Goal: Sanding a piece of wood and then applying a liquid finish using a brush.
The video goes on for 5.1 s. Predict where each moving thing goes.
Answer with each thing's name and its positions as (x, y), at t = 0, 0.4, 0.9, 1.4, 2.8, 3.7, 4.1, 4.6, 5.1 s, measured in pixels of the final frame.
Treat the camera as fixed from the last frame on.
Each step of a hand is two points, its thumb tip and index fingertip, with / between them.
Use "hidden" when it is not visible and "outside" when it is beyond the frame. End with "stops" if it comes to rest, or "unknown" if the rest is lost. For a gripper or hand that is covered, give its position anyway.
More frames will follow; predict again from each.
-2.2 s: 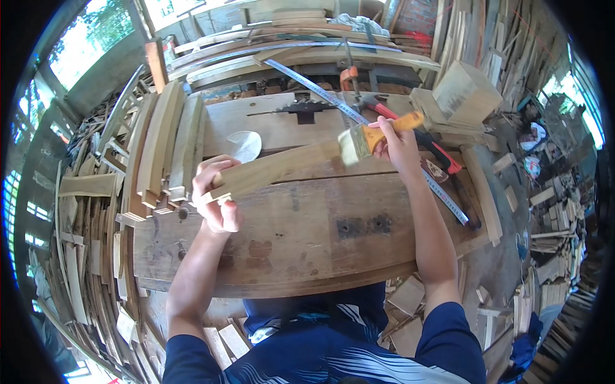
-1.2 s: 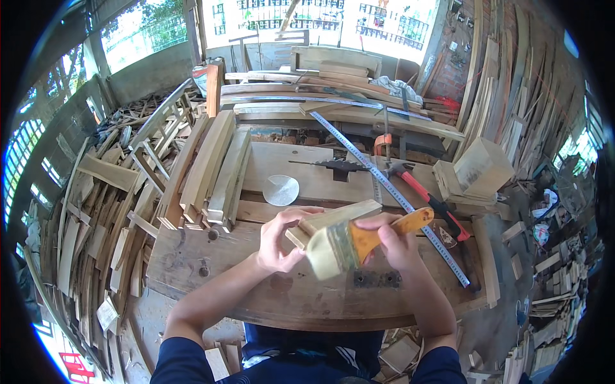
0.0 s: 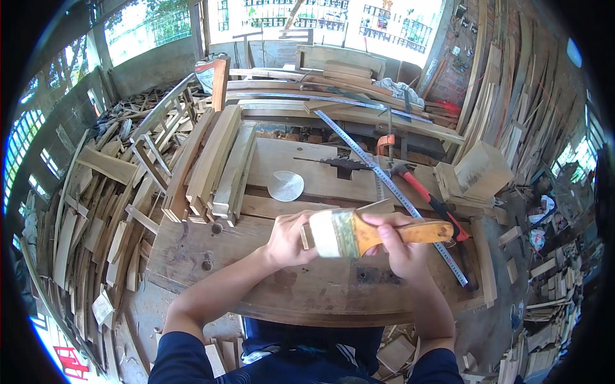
wide paintbrush with orange handle: (375, 232) (376, 227) (380, 226) (359, 254) (412, 197) (368, 214) (406, 201) (356, 229) (349, 238)
wooden rail with tenon end: (357, 212) (347, 222) (342, 221) (348, 223) (339, 213) (321, 211) (337, 211) stops
left hand: (324, 245)/(325, 215) (324, 246)/(323, 221) (331, 248)/(326, 216) (328, 248)/(329, 221) (322, 233)/(313, 206) (318, 226)/(310, 202) (320, 228)/(311, 204) (318, 240)/(306, 207) (318, 236)/(312, 195)
right hand: (372, 233)/(361, 221) (381, 222)/(366, 218) (389, 221)/(374, 215) (366, 255)/(356, 235) (420, 187)/(412, 193) (365, 210)/(360, 200) (403, 193)/(402, 201) (340, 230)/(343, 218) (340, 247)/(331, 226)

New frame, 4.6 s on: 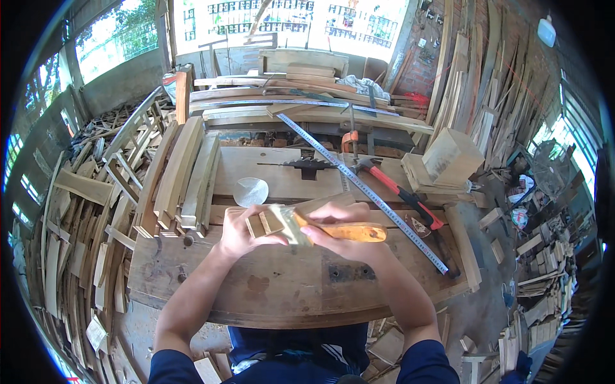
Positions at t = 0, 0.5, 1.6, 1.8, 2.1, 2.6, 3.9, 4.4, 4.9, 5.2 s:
wide paintbrush with orange handle: (322, 229) (315, 239) (346, 209) (348, 211) (362, 195) (360, 202) (375, 197) (376, 188) (381, 187) (382, 188)
left hand: (288, 243)/(272, 211) (288, 239)/(278, 199) (291, 230)/(275, 197) (293, 235)/(280, 204) (292, 237)/(282, 209) (293, 242)/(285, 213) (291, 236)/(282, 211) (286, 232)/(277, 207) (287, 234)/(276, 204) (284, 230)/(272, 202)
right hand: (306, 231)/(308, 219) (307, 249)/(295, 229) (338, 216)/(335, 201) (343, 214)/(338, 204) (359, 199)/(352, 194) (364, 198)/(357, 201) (376, 185)/(372, 192) (377, 180)/(371, 187) (384, 175)/(380, 193) (380, 178)/(379, 196)

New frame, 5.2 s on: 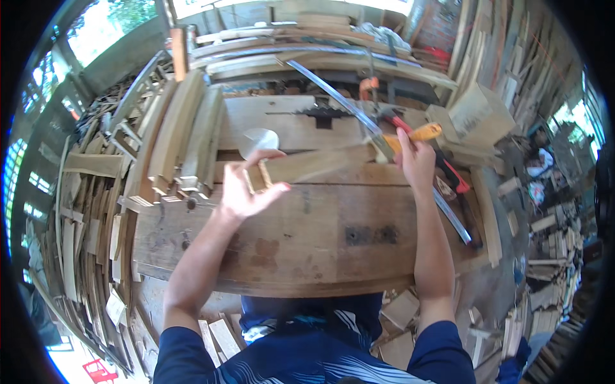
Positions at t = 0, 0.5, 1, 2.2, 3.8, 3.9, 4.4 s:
wide paintbrush with orange handle: (402, 140) (404, 144) (389, 154) (325, 182) (347, 162) (345, 179) (364, 165)
wooden rail with tenon end: (315, 164) (318, 171) (335, 170) (341, 164) (356, 158) (349, 161) (315, 171)
left hand: (290, 188)/(276, 156) (289, 198)/(275, 163) (303, 193)/(292, 157) (285, 184)/(287, 163) (295, 187)/(295, 160) (293, 188)/(294, 161) (300, 188)/(298, 160)
right hand: (399, 129)/(398, 149) (402, 134)/(400, 149) (391, 147)/(387, 152) (335, 192)/(326, 173) (352, 173)/(347, 159) (349, 181)/(344, 170) (365, 166)/(364, 159)

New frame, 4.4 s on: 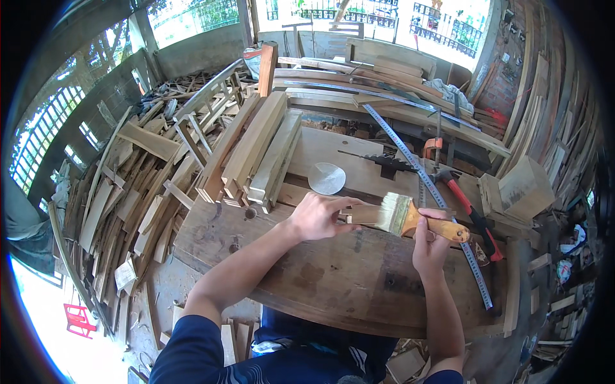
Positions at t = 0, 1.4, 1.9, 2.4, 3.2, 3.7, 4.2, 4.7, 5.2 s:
wide paintbrush with orange handle: (419, 220) (408, 221) (416, 226) (418, 218) (406, 223) (411, 221) (399, 229) (407, 229) (410, 226)
wooden rail with tenon end: (375, 215) (363, 216) (378, 215) (372, 213) (364, 218) (365, 215) (357, 223) (360, 226) (361, 220)
left hand: (358, 227)/(363, 202) (358, 230)/(358, 204) (356, 228)/(358, 202) (352, 224)/(353, 202) (344, 233)/(340, 212) (345, 225)/(348, 205) (346, 231)/(357, 208) (351, 227)/(360, 214) (352, 219)/(359, 209)
right hand: (419, 220)/(420, 215) (413, 219)/(409, 215) (419, 217)/(416, 215) (417, 217)/(413, 217) (407, 219)/(404, 216) (413, 216)/(411, 214) (400, 227)/(398, 223) (409, 223)/(408, 218) (411, 223)/(409, 219)

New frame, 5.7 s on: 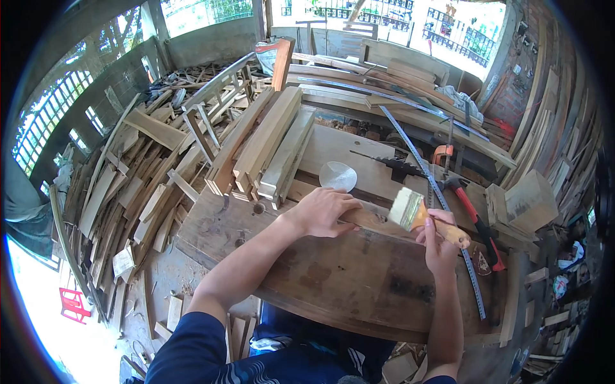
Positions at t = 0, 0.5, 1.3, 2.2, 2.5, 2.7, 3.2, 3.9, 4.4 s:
wide paintbrush with orange handle: (427, 220) (423, 224) (420, 227) (453, 212) (446, 220) (459, 211) (463, 220) (474, 217) (467, 226)
wooden rail with tenon end: (375, 220) (372, 218) (370, 220) (386, 205) (379, 198) (380, 196) (378, 200) (380, 206) (380, 213)
left hand: (356, 228)/(357, 207) (352, 229)/(351, 210) (366, 234)/(360, 209) (363, 215)/(359, 195) (363, 210)/(359, 189) (362, 209)/(357, 188) (361, 210)/(358, 189) (362, 217)/(360, 195) (361, 219)/(362, 197)
right hand: (426, 222)/(426, 217) (425, 220)/(424, 219) (427, 218)/(425, 221) (455, 216)/(456, 209) (458, 218)/(455, 213) (466, 214)/(462, 210) (475, 213)/(468, 213) (484, 213)/(476, 217) (479, 214)/(470, 219)

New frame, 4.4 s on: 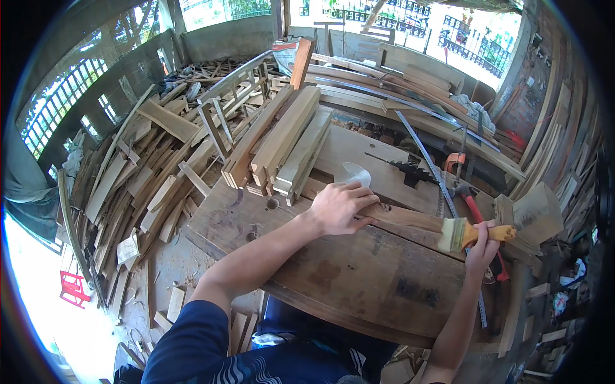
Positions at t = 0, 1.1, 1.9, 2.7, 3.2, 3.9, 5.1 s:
wide paintbrush with orange handle: (475, 234) (476, 224) (481, 218) (487, 218) (487, 223) (484, 222) (474, 233)
wooden rail with tenon end: (392, 216) (389, 205) (396, 200) (399, 205) (395, 196) (393, 209) (391, 212)
left hand: (373, 220)/(375, 199) (370, 214)/(371, 192) (372, 210)/(372, 188) (375, 212)/(375, 190) (373, 206)/(372, 183) (373, 217)/(372, 194) (371, 218)/(371, 197)
right hand: (487, 223)/(478, 227) (487, 222)/(482, 215) (488, 221)/(486, 214) (493, 224)/(494, 213) (496, 224)/(492, 217) (495, 221)/(488, 217) (482, 223)/(471, 225)

